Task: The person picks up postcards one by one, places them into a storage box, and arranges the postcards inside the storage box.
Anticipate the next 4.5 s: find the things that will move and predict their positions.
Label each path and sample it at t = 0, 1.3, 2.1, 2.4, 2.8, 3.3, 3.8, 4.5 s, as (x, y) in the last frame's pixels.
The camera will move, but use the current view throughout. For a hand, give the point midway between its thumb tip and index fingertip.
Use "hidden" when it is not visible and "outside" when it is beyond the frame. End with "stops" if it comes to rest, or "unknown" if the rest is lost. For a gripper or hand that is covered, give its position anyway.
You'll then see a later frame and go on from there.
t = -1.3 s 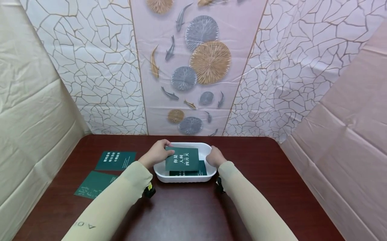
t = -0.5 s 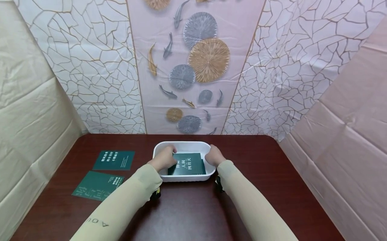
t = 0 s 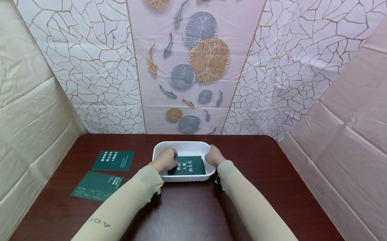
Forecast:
left hand: (182, 159) (184, 163) (181, 152) (164, 140) (139, 144) (116, 157) (111, 160) (109, 160)

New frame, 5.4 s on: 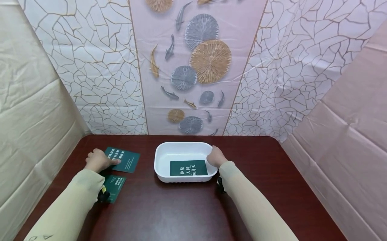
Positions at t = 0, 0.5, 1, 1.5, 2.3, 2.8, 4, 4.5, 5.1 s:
teal postcard with three text columns: (120, 160) (123, 158) (125, 153) (138, 144) (161, 148) (169, 152) (185, 159) (187, 163) (187, 165)
left hand: (114, 158) (114, 152) (115, 145) (127, 136) (151, 136) (160, 140) (181, 150) (181, 157) (183, 160)

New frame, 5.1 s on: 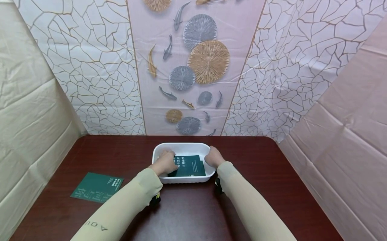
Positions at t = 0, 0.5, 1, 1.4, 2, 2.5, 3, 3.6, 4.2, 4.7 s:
green postcard with faint handwriting: (97, 187) (97, 187) (97, 187) (97, 187) (97, 187) (97, 187) (97, 187) (97, 187) (93, 193) (92, 193)
left hand: (180, 160) (184, 164) (184, 166) (184, 166) (180, 157) (153, 150) (115, 169) (99, 172) stops

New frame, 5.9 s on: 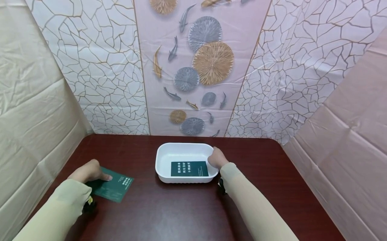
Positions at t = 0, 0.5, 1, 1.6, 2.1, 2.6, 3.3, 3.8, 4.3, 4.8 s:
green postcard with faint handwriting: (109, 184) (123, 180) (130, 168) (158, 155) (179, 152) (189, 157) (189, 164) (190, 166) stops
left hand: (110, 173) (122, 165) (130, 153) (152, 143) (170, 143) (182, 147) (183, 156) (183, 160) (184, 163) (184, 164)

